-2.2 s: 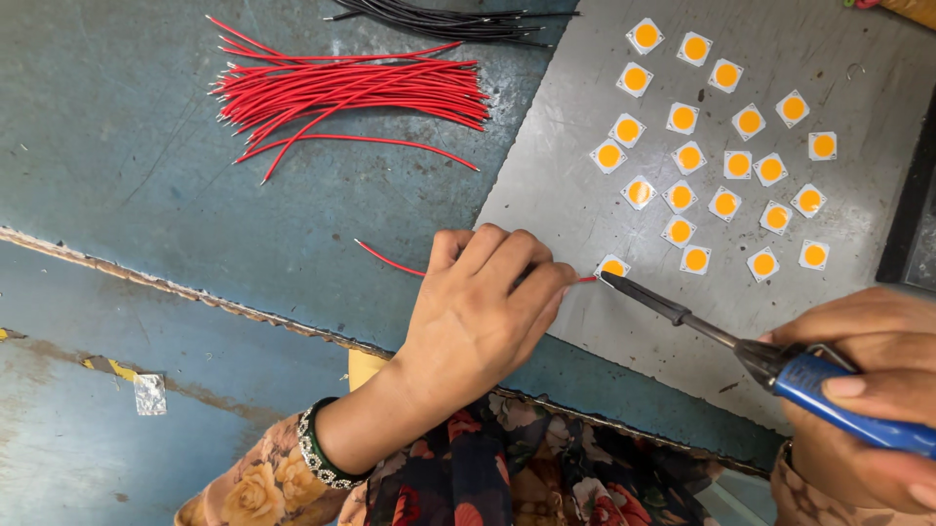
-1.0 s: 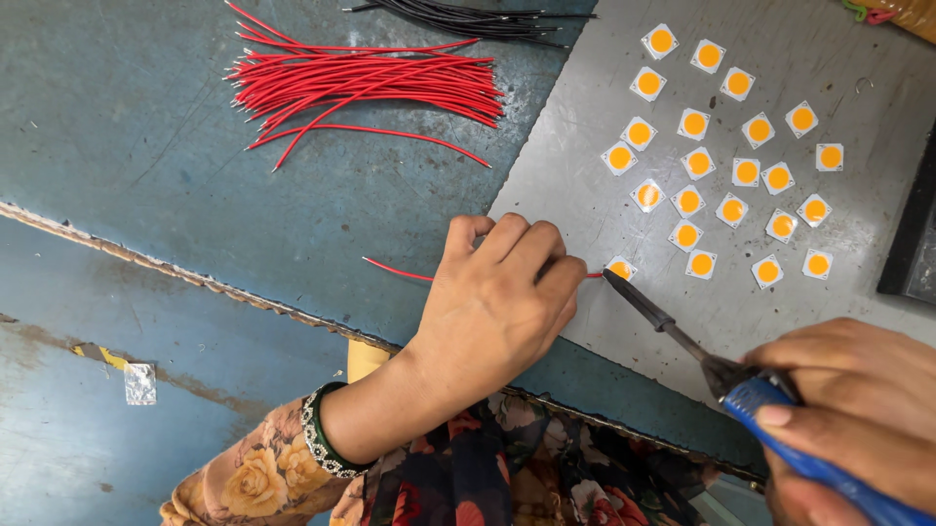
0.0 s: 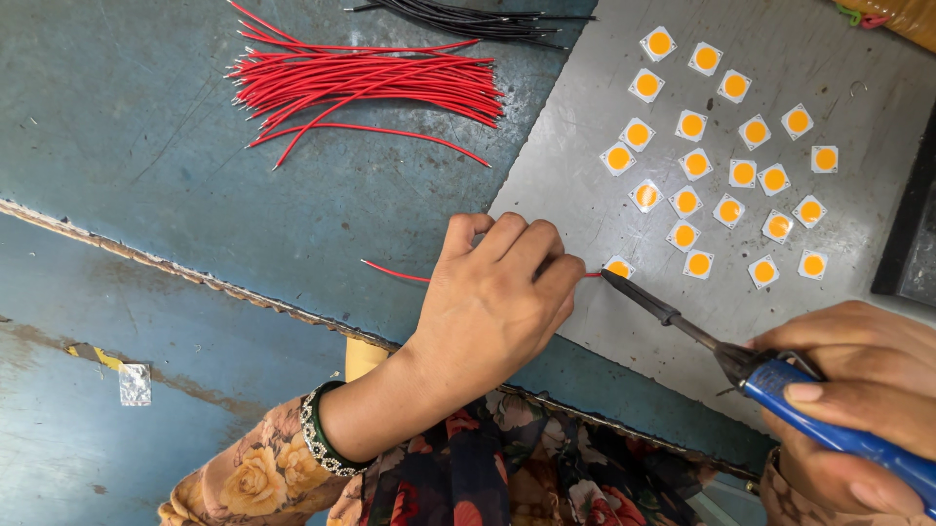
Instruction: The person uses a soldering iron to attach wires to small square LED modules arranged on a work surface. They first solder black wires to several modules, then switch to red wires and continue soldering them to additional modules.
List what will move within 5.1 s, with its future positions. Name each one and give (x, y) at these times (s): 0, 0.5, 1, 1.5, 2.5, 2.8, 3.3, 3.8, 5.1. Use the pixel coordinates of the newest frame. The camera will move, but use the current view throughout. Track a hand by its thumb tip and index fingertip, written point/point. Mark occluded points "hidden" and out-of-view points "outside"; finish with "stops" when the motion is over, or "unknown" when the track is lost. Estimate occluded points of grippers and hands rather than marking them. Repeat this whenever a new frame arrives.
blue-handled soldering iron: (758, 374) (726, 365) (902, 213) (924, 181) outside outside outside outside (862, 272)
red wire: (421, 278) (420, 283) (414, 282) (344, 243) outside stops
square LED module: (619, 270) (619, 270) (614, 269) (653, 221) outside stops
red wire: (370, 129) (370, 129) (370, 129) (370, 129) (482, 167) (481, 178) (479, 161) (606, 202) (442, 198)
left hand: (566, 288)/(570, 277) (562, 284)/(561, 274) (557, 281)/(557, 273) (561, 231)/(576, 212) (456, 162)/(448, 142) (436, 155)/(434, 144) (440, 172)/(441, 127) (570, 214)/(595, 192) (595, 196)/(598, 178)
right hand: (803, 443)/(810, 388) (759, 447)/(745, 382) (889, 404)/(895, 358) outside outside outside outside outside outside/(885, 302)

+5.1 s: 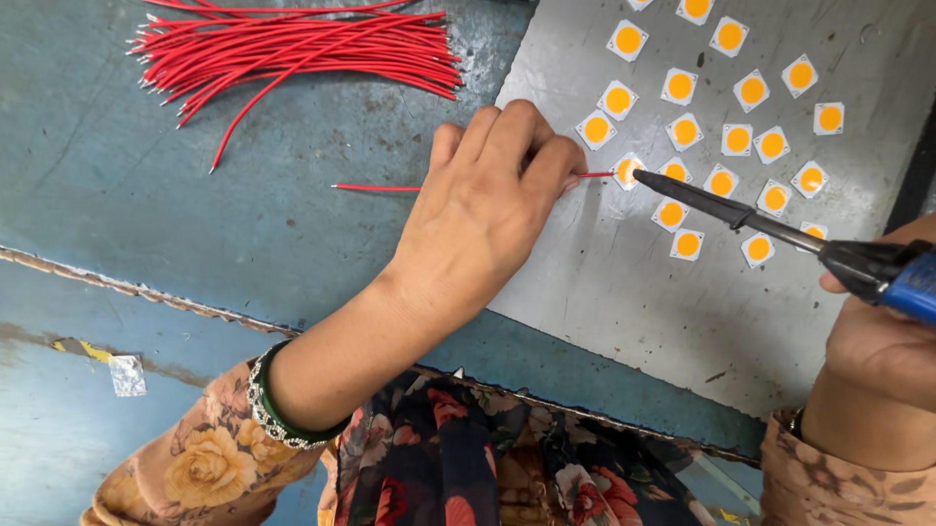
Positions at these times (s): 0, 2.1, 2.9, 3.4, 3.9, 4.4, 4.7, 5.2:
blue-handled soldering iron: (834, 254) (801, 253) (848, 227) (881, 159) (924, 125) (888, 149) (884, 158) (887, 164)
red wire: (409, 188) (413, 205) (412, 207) (433, 253) (451, 83) outside stops
square LED module: (629, 171) (629, 171) (627, 178) (652, 298) (645, 123) outside stops
red wire: hidden hidden hidden hidden hidden (413, 45) (405, 56) (426, 96)
left hand: (568, 184)/(570, 165) (562, 180)/(581, 147) (561, 179)/(577, 148) (569, 263)/(593, 239) unknown
right hand: outside/(857, 283) (837, 238)/outside (834, 285)/outside (919, 284)/(932, 260) outside/(930, 250) outside/(887, 261) outside/(882, 256) outside/(886, 262)

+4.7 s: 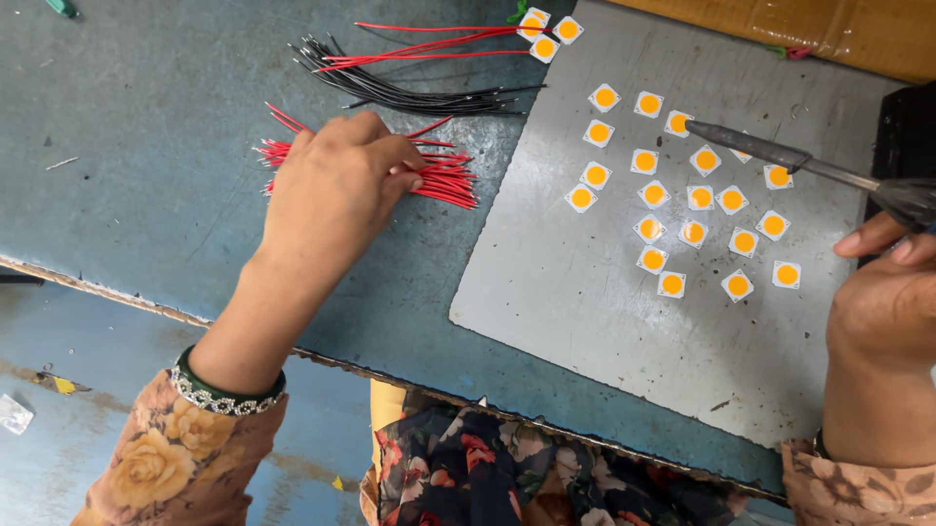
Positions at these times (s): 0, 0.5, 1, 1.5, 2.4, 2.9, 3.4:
blue-handled soldering iron: (863, 183) (865, 187) (869, 191) (877, 187) (777, 295) (753, 286) (752, 290)
red wire: (417, 133) (433, 160) (540, 175) (588, 224) (560, 228) (568, 229) hidden
square LED module: (581, 197) (581, 197) (581, 197) (593, 242) stops
left hand: (418, 182)/(410, 164) (419, 182)/(417, 163) (534, 183)/(541, 169) (586, 245)/(578, 219) (532, 234)/(550, 219) (537, 232)/(547, 215) (541, 237)/(545, 225)
right hand: outside/(890, 275) outside/(892, 279) outside/(902, 282) outside/(904, 281) (869, 300)/(852, 298) (813, 306)/(869, 308) (848, 300)/(871, 323)

